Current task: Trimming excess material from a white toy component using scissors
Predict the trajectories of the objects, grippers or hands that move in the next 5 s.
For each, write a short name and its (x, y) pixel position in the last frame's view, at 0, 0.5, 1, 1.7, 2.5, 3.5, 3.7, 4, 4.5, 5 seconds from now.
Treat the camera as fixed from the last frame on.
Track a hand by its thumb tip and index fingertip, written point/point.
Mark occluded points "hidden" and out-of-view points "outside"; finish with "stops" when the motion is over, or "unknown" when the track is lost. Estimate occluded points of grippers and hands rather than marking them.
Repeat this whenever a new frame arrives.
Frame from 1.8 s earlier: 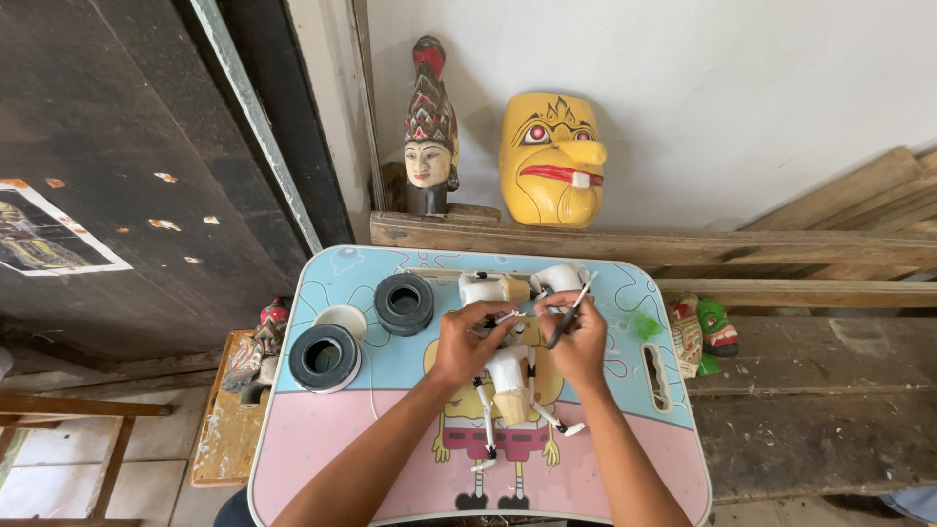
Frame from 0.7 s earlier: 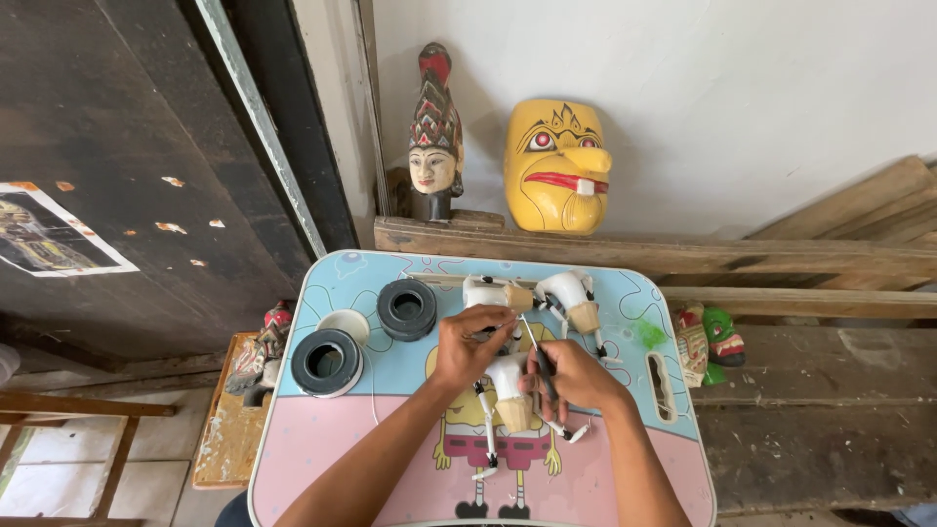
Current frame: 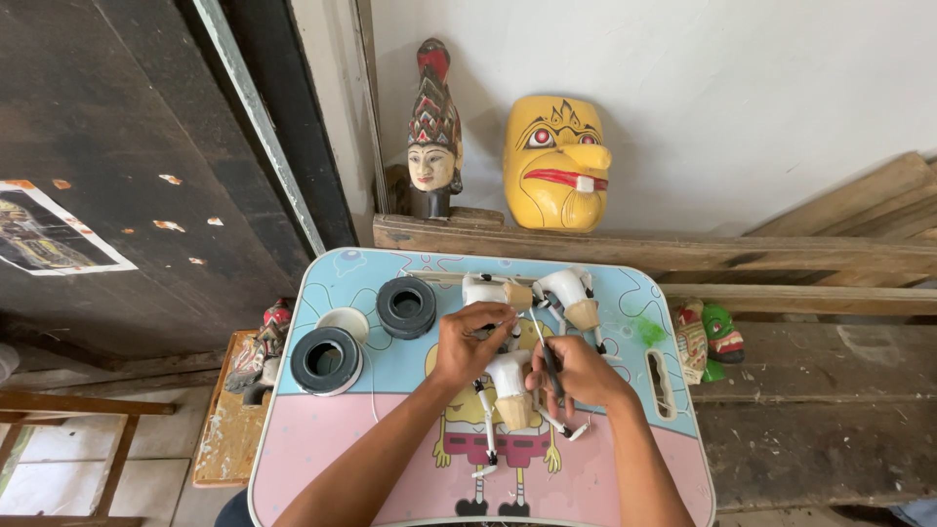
black-handled scissors: (546, 353) (541, 356) (541, 353) (542, 357) (545, 356) (561, 332) (561, 329) (561, 330) (556, 334) (558, 338)
right hand: (517, 385)/(532, 376) (512, 389)/(527, 380) (516, 387)/(529, 378) (530, 393)/(533, 384) (524, 381)/(537, 389) (534, 347)/(536, 335) (526, 328)/(531, 312) stops

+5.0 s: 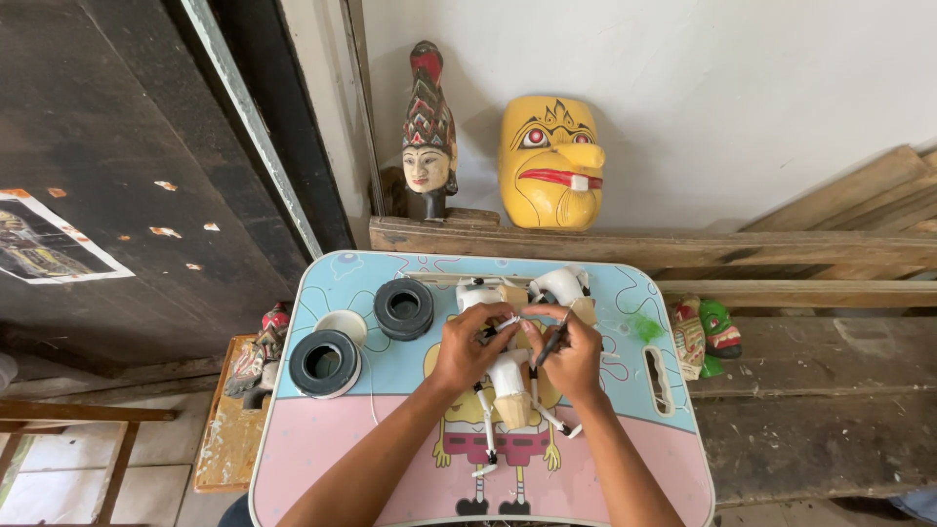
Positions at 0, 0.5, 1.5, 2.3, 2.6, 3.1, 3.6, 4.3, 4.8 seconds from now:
black-handled scissors: (556, 337) (572, 328) (579, 325) (593, 324) (595, 323) (590, 323) (583, 322) (601, 318) (609, 319)
white puppet torso with jointed arms: (490, 294) (493, 295) (492, 297) (494, 296) (494, 295) (498, 301) (496, 304) (503, 303) (508, 304)
left hand: (519, 325)/(513, 313) (507, 312)/(506, 300) (513, 319)/(502, 303) (520, 330)/(517, 314) (519, 328)/(518, 312) (478, 306)/(496, 297) (480, 309)/(481, 285) (518, 348)/(516, 322) (519, 340)/(513, 337)
right hand: (527, 327)/(527, 315) (557, 307)/(560, 302) (550, 317)/(561, 299) (556, 310)/(572, 296) (561, 306)/(576, 295) (557, 310)/(570, 300) (554, 317)/(563, 304) (570, 299)/(584, 301) (580, 298)/(593, 302)

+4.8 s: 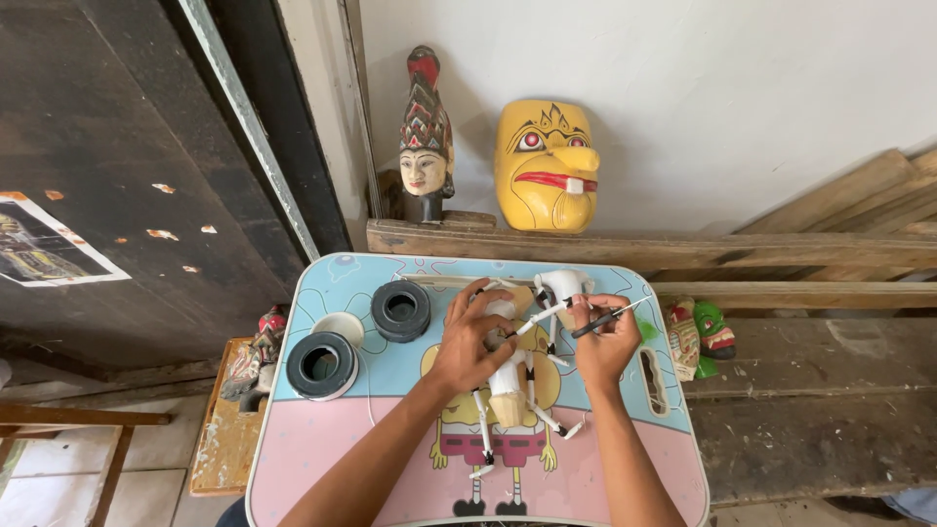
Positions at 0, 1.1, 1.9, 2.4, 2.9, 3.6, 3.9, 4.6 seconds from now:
black-handled scissors: (605, 319) (591, 322) (605, 311) (574, 317) (572, 320) (531, 364) (535, 361) (557, 345)
white puppet torso with jointed arms: (505, 305) (503, 303) (492, 306) (498, 299) (499, 294) (489, 295) (492, 293) (499, 285)
white puppet torso with jointed arms: (505, 389) (505, 389) (505, 389) (505, 389) (505, 389) (505, 389) (509, 380) (517, 319)
left hand: (516, 340)/(509, 338) (507, 323)/(499, 322) (477, 316)/(495, 296) (507, 329)/(507, 304) (477, 308)/(493, 297) (453, 301)/(481, 292) (460, 302)/(483, 295) (525, 355)/(508, 307)
right hand: (575, 299)/(589, 302) (566, 306)/(576, 303) (583, 296)/(618, 285) (545, 315)/(573, 291) (559, 315)/(571, 291) (503, 411)/(500, 346) (506, 410)/(504, 341) (518, 339)/(537, 310)

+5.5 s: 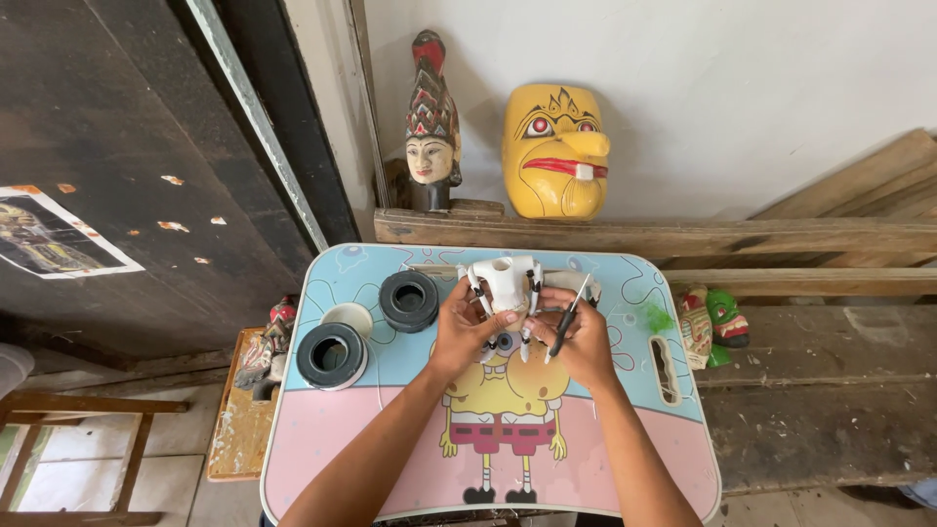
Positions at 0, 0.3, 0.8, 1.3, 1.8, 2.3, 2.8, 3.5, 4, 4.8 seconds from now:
black-handled scissors: (568, 316) (565, 320) (550, 325) (557, 326) (539, 342) (540, 339) (542, 337) (544, 339) (553, 330) (550, 327)
white puppet torso with jointed arms: (507, 287) (497, 298) (485, 299) (480, 295) (481, 296) (489, 302) (490, 302) (490, 302) (486, 301) (476, 293)
left hand: (523, 315)/(499, 275) (527, 328)/(506, 288) (518, 318)/(490, 279) (514, 311)/(482, 268) (514, 312)/(483, 268) (520, 321)/(490, 273) (519, 321)/(491, 275) (519, 320)/(491, 274) (518, 319)/(489, 275) (509, 307)/(477, 270)
right hand: (529, 325)/(541, 294) (522, 329)/(536, 302) (511, 341)/(522, 312) (517, 337)/(523, 308) (512, 362)/(522, 371) (513, 354)/(522, 365) (512, 355)/(523, 367) (515, 356)/(526, 368) (527, 342)/(532, 353) (514, 335)/(518, 319)

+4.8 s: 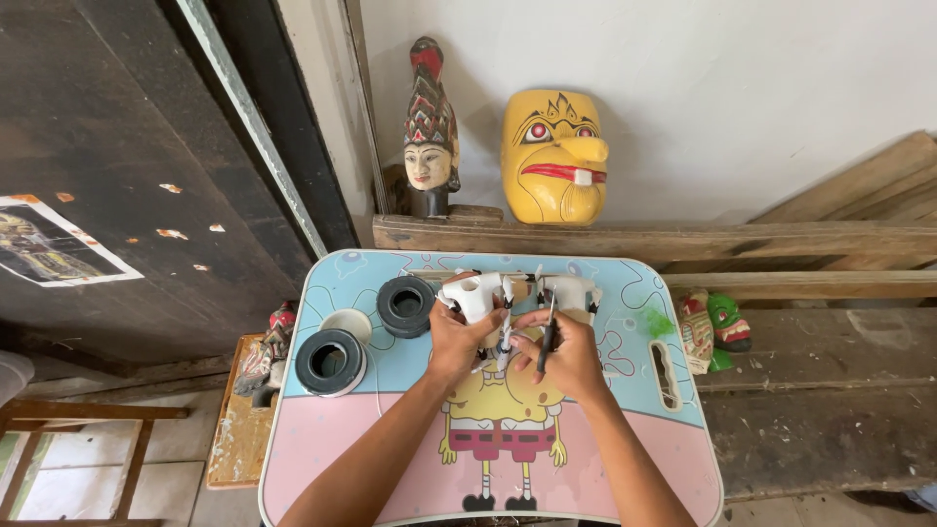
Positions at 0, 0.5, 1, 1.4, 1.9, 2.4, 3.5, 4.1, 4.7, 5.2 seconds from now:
black-handled scissors: (549, 334) (552, 333) (556, 330) (540, 366) (542, 376) (540, 365) stops
left hand: (508, 313)/(475, 276) (510, 313)/(478, 276) (511, 316)/(479, 278) (509, 312)/(477, 278) (507, 310)/(479, 284) (506, 311)/(479, 286) (507, 310)/(481, 287) (506, 311)/(481, 289) (507, 310)/(480, 287) (508, 310)/(487, 297)
right hand: (513, 342)/(517, 325) (516, 337)/(519, 325) (522, 336)/(524, 321) (514, 398)/(531, 400) (524, 389)/(543, 401) (528, 374)/(535, 386) (525, 380)/(538, 391) (536, 372)/(542, 388) stops

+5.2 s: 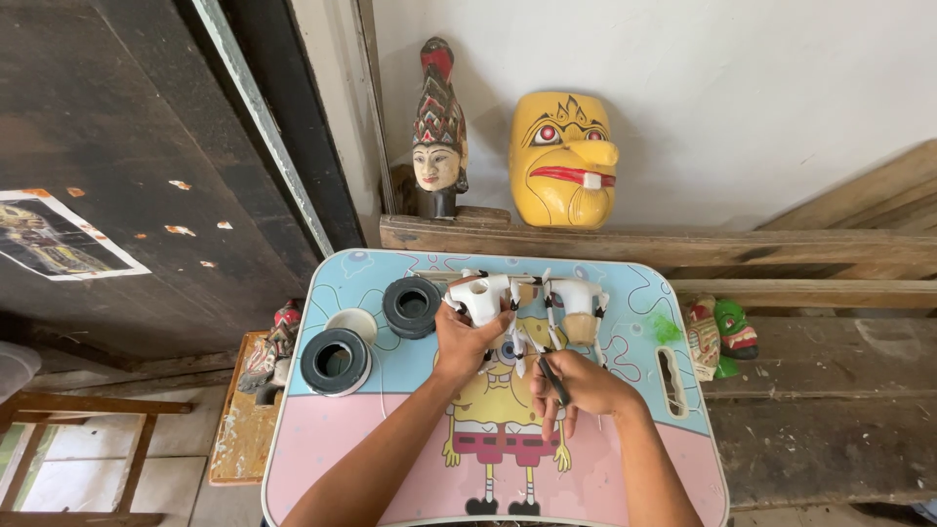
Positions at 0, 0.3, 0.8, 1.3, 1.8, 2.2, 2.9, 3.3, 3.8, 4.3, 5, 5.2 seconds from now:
black-handled scissors: (546, 367) (545, 369) (550, 365) (547, 368) (548, 368) (546, 369) (548, 369) (548, 368) (547, 368) (548, 365) (547, 363) (566, 339)
right hand: (534, 376)/(542, 392) (526, 381)/(542, 391) (542, 374)/(548, 390) (531, 391)/(553, 398) (522, 395)/(545, 402) (518, 400)/(544, 402) (519, 397)/(542, 399) (520, 398)/(544, 398) (535, 388)/(545, 398) (543, 379)/(547, 387) (541, 377)/(540, 390) (533, 344)/(536, 340)

